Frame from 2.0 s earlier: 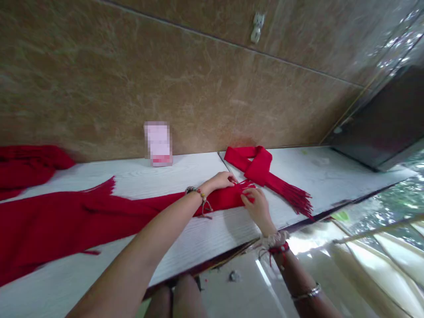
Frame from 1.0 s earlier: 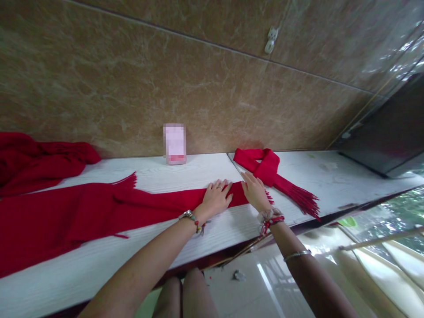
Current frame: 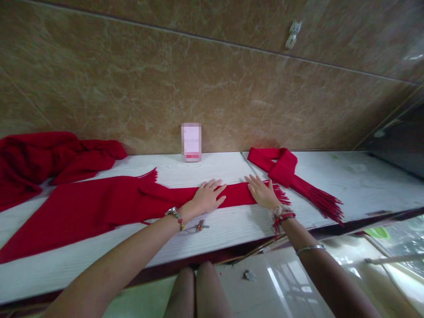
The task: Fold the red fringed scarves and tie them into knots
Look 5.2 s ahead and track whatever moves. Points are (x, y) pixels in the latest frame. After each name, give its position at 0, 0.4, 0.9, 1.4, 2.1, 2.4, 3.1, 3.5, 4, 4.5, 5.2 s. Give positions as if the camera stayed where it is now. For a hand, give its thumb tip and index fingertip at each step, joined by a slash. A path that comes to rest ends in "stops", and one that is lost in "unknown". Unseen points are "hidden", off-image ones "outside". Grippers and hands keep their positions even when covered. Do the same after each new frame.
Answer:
long red fringed scarf: (159, 201) (159, 201) (144, 206) (146, 207) (145, 208) (140, 209) (142, 211) (143, 213) (139, 214) (142, 205) (142, 205)
left hand: (225, 197)/(225, 186) (205, 202)/(208, 189) (131, 196)/(137, 194) (112, 186)/(119, 175) (84, 193)/(92, 187) (49, 192)/(71, 185) (26, 237)/(47, 235) (14, 246)/(32, 248) (79, 238)/(108, 223) (93, 241)/(121, 229) (151, 223)/(166, 211)
right hand: (250, 186)/(243, 178) (229, 185)/(225, 174) (203, 201)/(196, 192) (203, 207)/(193, 199) (201, 203)/(190, 198) (202, 199)/(193, 194) (205, 206)/(193, 204) (206, 206)/(193, 205) (193, 209)/(178, 208) (190, 212)/(175, 215) (205, 209)/(196, 199)

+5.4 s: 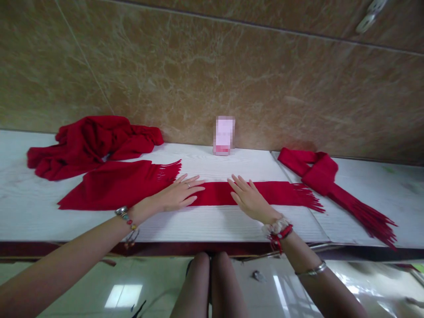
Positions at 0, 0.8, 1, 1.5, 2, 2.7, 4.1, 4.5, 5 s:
left hand: (195, 199)/(205, 192) (217, 196)/(225, 189) (223, 201)/(233, 194) (218, 200)/(227, 191) (204, 202)/(213, 191) (165, 196)/(172, 184) (156, 201)/(172, 191) (163, 204)/(174, 197) (183, 201)/(192, 194)
right hand: (232, 195)/(226, 182) (258, 189)/(255, 176) (254, 192)/(249, 182) (276, 187)/(270, 176) (254, 195)/(248, 186) (224, 195)/(219, 183) (200, 202)/(190, 192) (205, 199)/(198, 188) (241, 193)/(237, 182)

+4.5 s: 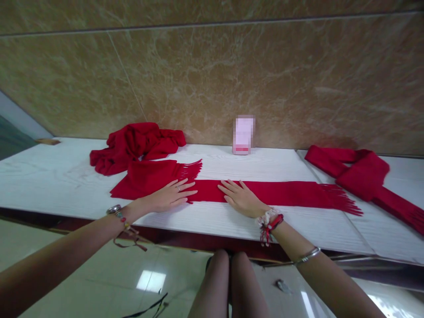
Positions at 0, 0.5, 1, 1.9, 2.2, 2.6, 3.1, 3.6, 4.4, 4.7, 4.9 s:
long red fringed scarf: (201, 191) (201, 191) (201, 191) (213, 189) (215, 189) (216, 189) (215, 188) (217, 188) (271, 177) (285, 186) (289, 187)
left hand: (187, 199)/(196, 193) (204, 197)/(213, 191) (220, 196)/(227, 187) (236, 186)/(235, 185) (240, 185)/(237, 186) (238, 184)/(238, 186) (240, 182)/(242, 183) (240, 182)/(241, 183) (307, 160)/(314, 156) (322, 170)/(336, 166) (317, 177)/(335, 173)
right hand: (225, 196)/(218, 186) (262, 192)/(257, 181) (280, 195)/(273, 183) (246, 201)/(241, 200) (249, 202)/(247, 201) (247, 200)/(243, 199) (246, 197)/(243, 196) (250, 197)/(247, 197) (327, 185)/(305, 168) (347, 196)/(326, 181) (344, 202)/(331, 184)

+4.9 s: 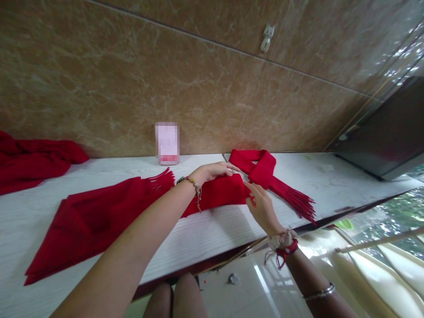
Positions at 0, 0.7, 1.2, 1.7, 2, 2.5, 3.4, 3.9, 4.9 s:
long red fringed scarf: (191, 203) (187, 206) (171, 193) (165, 198) (167, 198) (170, 202) (168, 198) (172, 206) (173, 217)
left hand: (231, 179)/(243, 173) (230, 176)/(238, 174) (234, 182)/(242, 179) (228, 185)/(237, 178) (230, 184)/(238, 174) (234, 182)/(235, 176) (235, 176)/(242, 175) (243, 192)/(238, 177) (225, 206)/(237, 195)
right hand: (250, 197)/(240, 183) (244, 195)/(240, 184) (248, 200)/(242, 186) (246, 197)/(242, 190) (249, 197)/(244, 192) (249, 196)/(244, 190) (253, 191)/(244, 184) stops

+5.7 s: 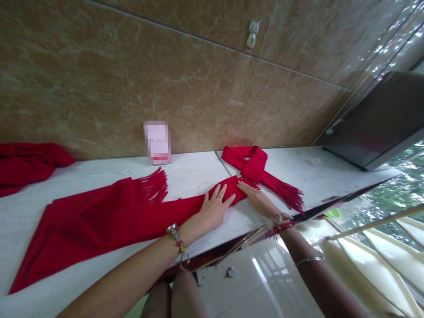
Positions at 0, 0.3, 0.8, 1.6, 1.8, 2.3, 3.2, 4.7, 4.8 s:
left hand: (217, 209)/(232, 195) (221, 201)/(232, 193) (214, 211)/(231, 195) (231, 206)/(225, 187) (229, 206)/(227, 188) (232, 205)/(229, 189) (227, 206)/(232, 197) (230, 210)/(226, 192) (229, 210)/(226, 191)
right hand: (248, 195)/(234, 185) (250, 192)/(235, 183) (250, 193)/(235, 184) (229, 180)/(223, 173) (231, 182)/(225, 175) (238, 178)/(236, 172) (236, 180)/(231, 176) (230, 188)/(224, 179) (232, 187)/(225, 178)

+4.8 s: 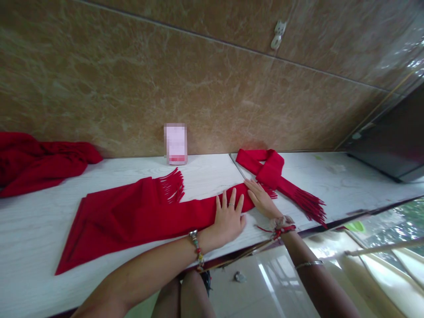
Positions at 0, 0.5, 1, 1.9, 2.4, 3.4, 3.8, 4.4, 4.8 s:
long red fringed scarf: (182, 218) (182, 215) (177, 218) (173, 220) (180, 218) (181, 215) (167, 218) (152, 221) (141, 224)
left hand: (244, 215)/(241, 195) (242, 217)/(235, 196) (162, 228)/(171, 207) (89, 212)/(105, 199) (89, 209)/(103, 199) (88, 219)/(104, 202) (35, 232)/(59, 214) outside outside
right hand: (247, 191)/(240, 182) (246, 192)/(239, 185) (239, 194)/(232, 185) (149, 208)/(145, 194) (158, 200)/(153, 187) (173, 202)/(172, 189) (174, 200)/(174, 187) (176, 199)/(178, 187) (177, 199)/(178, 188)

